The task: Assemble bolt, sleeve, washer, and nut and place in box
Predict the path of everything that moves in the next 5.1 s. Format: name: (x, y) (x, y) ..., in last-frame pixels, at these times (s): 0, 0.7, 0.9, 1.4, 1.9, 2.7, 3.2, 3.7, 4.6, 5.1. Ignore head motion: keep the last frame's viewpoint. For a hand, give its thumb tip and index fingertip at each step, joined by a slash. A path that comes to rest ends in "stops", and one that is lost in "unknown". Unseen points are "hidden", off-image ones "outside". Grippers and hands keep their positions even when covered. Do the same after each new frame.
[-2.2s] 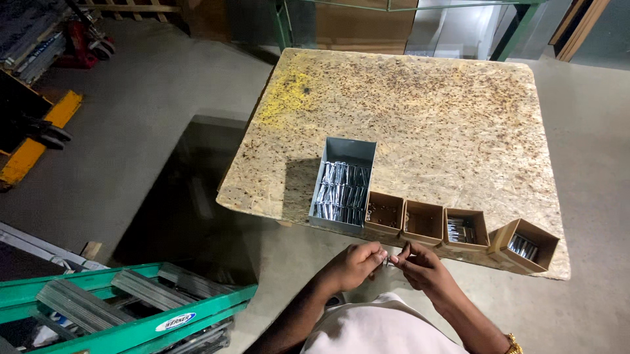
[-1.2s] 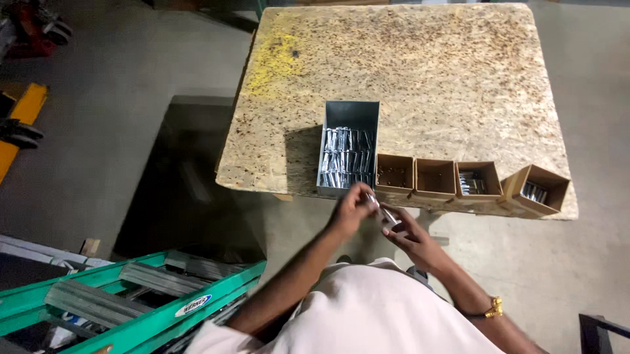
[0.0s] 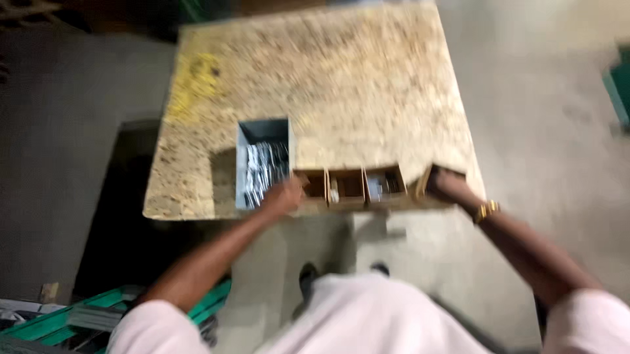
steel bolt: hidden hidden hidden hidden hidden (444, 185) (424, 214) (397, 216) (377, 248) (406, 248)
metal sleeve: hidden hidden hidden hidden hidden (404, 184) (392, 225) (366, 229) (381, 253) (409, 254)
left hand: (302, 190)/(301, 179) (384, 189)/(380, 186) (390, 193)/(391, 189) (391, 193)/(390, 187) (390, 187)/(388, 187) (407, 186)/(396, 174) (412, 228)/(395, 193) (388, 232)/(384, 219) (350, 197)/(350, 200) (350, 191)/(354, 194)
right hand: (436, 179)/(436, 173) (431, 195)/(438, 199) (427, 194)/(437, 196) (434, 189)/(437, 193) (443, 191)/(449, 194) (458, 198)/(448, 195) (444, 206)/(432, 206) (415, 201)/(408, 205) (385, 242)/(377, 248) (410, 248)/(407, 250)

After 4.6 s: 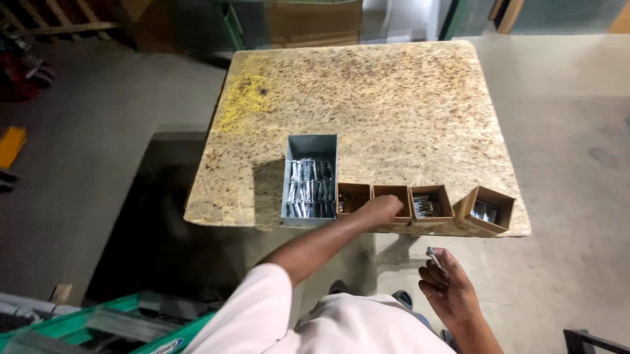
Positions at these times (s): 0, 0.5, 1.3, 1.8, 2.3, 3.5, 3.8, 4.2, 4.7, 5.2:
steel bolt: (435, 259) (464, 261) (462, 237) (440, 214) (435, 212) (445, 221) (448, 222) (440, 228) (404, 240) (388, 252)
metal sleeve: (439, 265) (468, 267) (466, 242) (443, 219) (438, 218) hidden hidden (448, 231) (409, 241) (394, 253)
metal washer: hidden hidden hidden (441, 207) (432, 204) (445, 220) (448, 221) (436, 226) (393, 240) (377, 249)
hex nut: hidden hidden hidden hidden hidden hidden hidden (392, 204) (390, 240) (372, 250)
left hand: (393, 213)/(392, 216) (389, 208)/(391, 211) (392, 210)/(392, 213) (440, 213)/(440, 208) (437, 234)/(438, 209) (354, 196)/(357, 199) (352, 197)/(357, 200) (394, 209)/(392, 204) (392, 242)/(388, 235) (373, 252)/(369, 244)
right hand: (443, 253)/(434, 258) (469, 261)/(465, 263) (466, 236)/(469, 241) (445, 209)/(438, 212) (442, 209)/(429, 202) (452, 224)/(443, 218) (453, 224)/(445, 216) (437, 230)/(433, 222) (390, 253)/(394, 237) (375, 259)/(377, 245)

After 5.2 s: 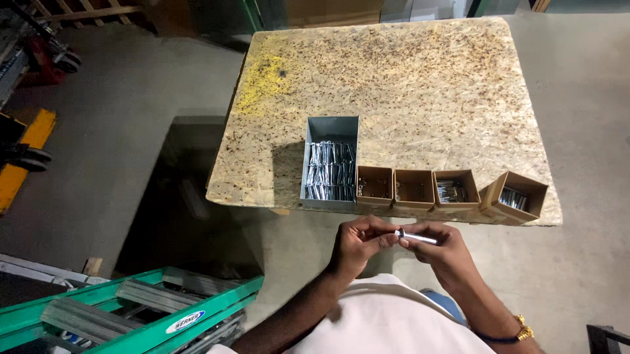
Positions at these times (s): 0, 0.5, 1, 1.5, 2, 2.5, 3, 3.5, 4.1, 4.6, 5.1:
steel bolt: (413, 236) (444, 266) (465, 305) (435, 306) (404, 285) (415, 280) (432, 284) (425, 284) (419, 278) (413, 263) (404, 255)
metal sleeve: (419, 238) (452, 268) (474, 308) (445, 308) (414, 289) (422, 281) (438, 287) (427, 285) (421, 279) (415, 264) (406, 256)
metal washer: (402, 233) (432, 263) (452, 302) (427, 304) (396, 282) (403, 278) (420, 281) (416, 282) (412, 275) (396, 259) (390, 251)
hex nut: (398, 233) (432, 266) (461, 315) (430, 319) (386, 292) (398, 285) (421, 290) (413, 282) (409, 274) hidden hidden
left hand: (399, 235)/(395, 227) (434, 274)/(429, 264) (458, 320)/(457, 318) (430, 323)/(425, 310) (366, 302)/(383, 300) (395, 300)/(404, 279) (420, 300)/(420, 283) (416, 290)/(410, 294) (410, 282)/(406, 283) (390, 253)/(392, 268) (383, 247)/(386, 260)
right hand: (400, 243)/(402, 229) (436, 271)/(434, 263) (459, 307)/(447, 299) (434, 305)/(442, 307) (401, 287)/(410, 291) (410, 284)/(421, 286) (427, 290)/(437, 290) (434, 284)/(438, 294) (424, 271)/(423, 281) (407, 271)/(405, 256) (411, 264)/(411, 258)

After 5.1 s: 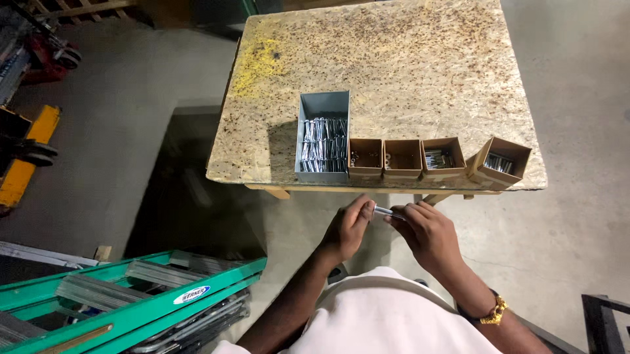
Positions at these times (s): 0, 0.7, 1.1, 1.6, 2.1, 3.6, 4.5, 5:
steel bolt: (386, 211) (359, 189) (329, 147) hidden hidden hidden hidden hidden
metal sleeve: (388, 212) (361, 190) (330, 145) hidden hidden hidden hidden hidden
steel bolt: hidden hidden hidden hidden hidden hidden (481, 229) (511, 265)
left hand: (366, 204)/(369, 218) (351, 178)/(351, 180) (326, 153)/(325, 154) (352, 173)/(351, 169) (367, 216)/(367, 214) (372, 243)/(373, 243) (456, 158)/(459, 158) (445, 156)/(446, 156)
right hand: (392, 220)/(393, 215) (388, 223)/(399, 195) (427, 227)/(431, 216) (470, 174)/(470, 176) (488, 161)/(487, 159) (498, 148)/(499, 153) (480, 218)/(470, 211) (510, 254)/(503, 253)

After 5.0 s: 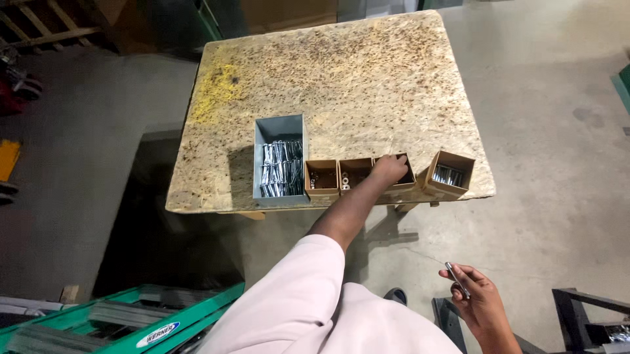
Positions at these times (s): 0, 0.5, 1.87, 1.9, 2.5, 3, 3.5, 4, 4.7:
steel bolt: (457, 279) (432, 246) (385, 237) (388, 237) (424, 254) (429, 259) (417, 249) (374, 221) (389, 234)
metal sleeve: hidden (410, 204) (388, 241) (391, 241) hidden hidden hidden hidden (392, 238)
metal washer: hidden hidden hidden hidden hidden hidden (367, 180) (367, 219) (384, 226)
left hand: (398, 172)/(400, 172) (405, 199)/(405, 192) (368, 211)/(375, 212) (369, 205)/(372, 206) (355, 181)/(359, 182) (352, 190)/(356, 184) (360, 180)/(361, 181) (361, 225)/(365, 221) (337, 194)/(336, 192)
right hand: (455, 269)/(449, 268) (429, 236)/(428, 240) (386, 236)/(383, 231) (389, 236)/(385, 232) (423, 257)/(421, 251) (428, 260)/(426, 256) (419, 250)/(416, 248) (374, 221)/(375, 217) (382, 222)/(383, 221)

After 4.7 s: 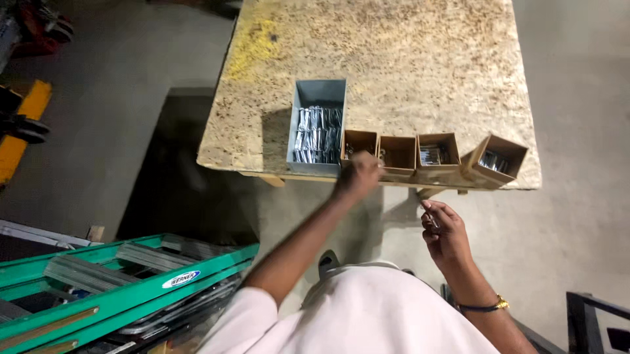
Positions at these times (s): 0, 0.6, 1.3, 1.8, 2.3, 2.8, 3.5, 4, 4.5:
steel bolt: (430, 215) (446, 233) (447, 233) (447, 235) (425, 228) (394, 236) (399, 231) stops
metal sleeve: (433, 220) (449, 240) (452, 236) (452, 238) (430, 230) (399, 238) (402, 234) stops
metal washer: (426, 207) (444, 226) (440, 228) (440, 231) (421, 227) (391, 235) (395, 227) stops
hex nut: hidden hidden hidden hidden hidden (387, 236) (392, 226) (392, 223) (390, 220)
left hand: (379, 169)/(378, 166) (358, 154)/(360, 153) (360, 160)/(361, 155) (360, 162)/(360, 157) (396, 192)/(398, 190) (390, 242)/(388, 233) (391, 233)/(389, 227) (389, 229)/(382, 212) (384, 226)/(382, 210)
right hand: (425, 202)/(425, 202) (440, 226)/(442, 225) (434, 233)/(442, 229) (435, 235)/(441, 231) (418, 231)/(423, 226) (390, 241)/(390, 234) (401, 228)/(403, 233) stops

